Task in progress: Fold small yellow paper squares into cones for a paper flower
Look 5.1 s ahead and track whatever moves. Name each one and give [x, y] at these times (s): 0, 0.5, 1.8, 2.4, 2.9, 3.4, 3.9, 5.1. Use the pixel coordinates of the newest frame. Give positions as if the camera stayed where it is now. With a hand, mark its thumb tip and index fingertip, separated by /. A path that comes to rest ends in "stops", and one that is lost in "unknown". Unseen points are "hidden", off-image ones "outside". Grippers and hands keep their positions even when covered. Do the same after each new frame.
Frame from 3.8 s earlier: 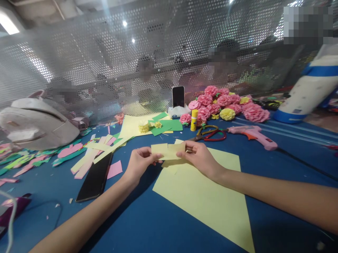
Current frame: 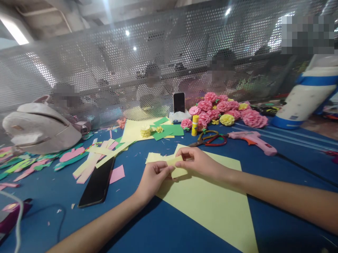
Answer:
small yellow paper square: [177, 167] [177, 167] [175, 168] [173, 166] [172, 162] [176, 166] [168, 160] [170, 166]
left hand: [175, 165]/[175, 169] [175, 165]/[175, 169] [171, 167]/[170, 166] [168, 163]/[168, 162] [169, 161]/[170, 163] [171, 163]/[170, 164] [164, 158]/[164, 157] [177, 171]/[166, 165]
right hand: [173, 162]/[179, 162] [173, 162]/[178, 163] [178, 157]/[185, 164] [174, 163]/[188, 174] [178, 158]/[192, 172] [177, 171]/[173, 160] [173, 171]/[176, 163] [172, 172]/[174, 164]

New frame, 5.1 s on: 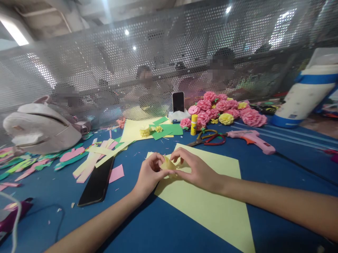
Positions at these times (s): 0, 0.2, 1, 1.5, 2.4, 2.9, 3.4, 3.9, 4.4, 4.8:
small yellow paper square: [168, 165] [170, 164] [170, 164] [172, 161] [174, 165] [174, 164] [176, 166] [176, 166] [173, 165] [174, 167]
left hand: [175, 170]/[165, 164] [180, 175]/[168, 166] [173, 165]/[170, 167] [169, 161]/[166, 158] [170, 163]/[170, 163] [170, 163]/[169, 163] [171, 165]/[169, 164] [171, 165]/[170, 164] [168, 161]/[168, 161] [169, 161]/[168, 160]
right hand: [171, 171]/[172, 163] [173, 168]/[172, 160] [172, 167]/[168, 157] [175, 160]/[171, 152] [173, 163]/[170, 155] [173, 162]/[182, 163] [175, 158]/[184, 164] [174, 157]/[185, 168] [174, 158]/[191, 174] [177, 158]/[175, 165]

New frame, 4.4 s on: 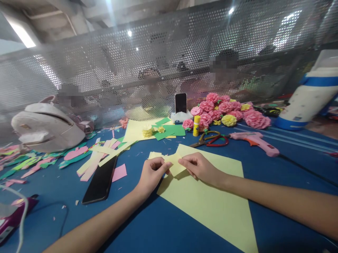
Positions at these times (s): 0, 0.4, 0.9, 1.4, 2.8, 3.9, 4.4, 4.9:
small yellow paper square: hidden hidden hidden hidden [170, 166] [166, 161] [158, 153] [157, 155]
small yellow paper square: [176, 165] [176, 168] [179, 169] [182, 174] [185, 167] [182, 158] [181, 153] [184, 182]
left hand: [171, 162]/[171, 161] [171, 162]/[170, 161] [171, 161]/[170, 158] [174, 167]/[174, 167] [169, 163]/[168, 162] [165, 159]/[164, 157] [159, 152]/[157, 147] [178, 181]/[176, 175]
right hand: [177, 159]/[194, 174] [180, 158]/[178, 165] [177, 164]/[178, 170] [177, 166]/[179, 171] [177, 160]/[183, 164] [178, 158]/[184, 156] [182, 149]/[181, 149] [185, 174]/[182, 173]

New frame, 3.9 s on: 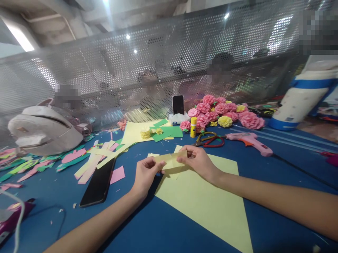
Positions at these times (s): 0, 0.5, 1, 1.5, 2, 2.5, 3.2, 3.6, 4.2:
small yellow paper square: [164, 162] [156, 154] [155, 157] stops
small yellow paper square: [179, 159] [178, 154] [181, 183] [178, 183] [178, 184] [178, 183] [180, 183] [179, 185] [178, 185]
left hand: [163, 160]/[162, 158] [157, 153]/[155, 149] [175, 182]/[173, 176] [174, 183]/[176, 184] [174, 193]/[180, 194] [175, 187]/[179, 189] [175, 186]/[179, 190] [170, 197]/[176, 194] [173, 186]/[175, 179]
right hand: [175, 159]/[181, 157] [179, 150]/[179, 150] [182, 175]/[179, 173] [184, 180]/[181, 182] [191, 183]/[182, 189] [192, 181]/[182, 187] [193, 184]/[186, 180] [186, 188]/[188, 185] [181, 182]/[189, 183]

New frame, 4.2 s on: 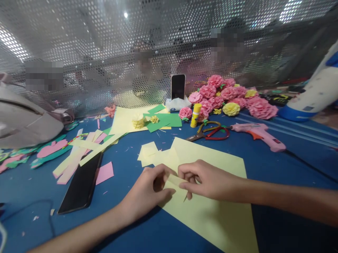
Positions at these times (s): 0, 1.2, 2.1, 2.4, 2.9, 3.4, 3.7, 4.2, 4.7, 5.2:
small yellow paper square: [177, 188] [181, 191] [178, 192] [178, 193] [178, 196] [179, 195] [179, 195] [178, 192] [176, 200] [184, 201]
left hand: [170, 187]/[173, 180] [172, 184]/[175, 192] [171, 197]/[177, 201] [175, 199]/[177, 200] [178, 196]/[179, 199] [176, 192]/[177, 202] [175, 190]/[177, 201] [177, 196]/[177, 201] [184, 218]/[176, 202] [185, 213]/[178, 196]
right hand: [180, 185]/[190, 187] [188, 185]/[185, 191] [190, 192]/[186, 196] [191, 192]/[188, 200] [190, 193]/[188, 203] [191, 193]/[185, 202] [193, 194]/[186, 202] [194, 198]/[184, 197] [180, 218]/[168, 197] [193, 208]/[188, 194]

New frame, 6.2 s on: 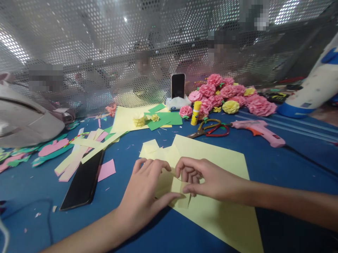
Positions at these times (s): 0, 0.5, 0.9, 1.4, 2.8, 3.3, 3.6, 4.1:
left hand: [182, 193]/[172, 174] [171, 193]/[176, 186] [176, 199]/[183, 197] [176, 199]/[181, 201] [171, 201]/[180, 201] [174, 216]/[173, 205] [186, 201]/[178, 193] [169, 181]/[169, 186]
right hand: [185, 191]/[179, 179] [182, 187]/[186, 189] [190, 190]/[183, 192] [192, 189]/[187, 193] [191, 202]/[183, 193] [199, 190]/[204, 198] [184, 199]/[196, 190] [191, 193]/[205, 190]

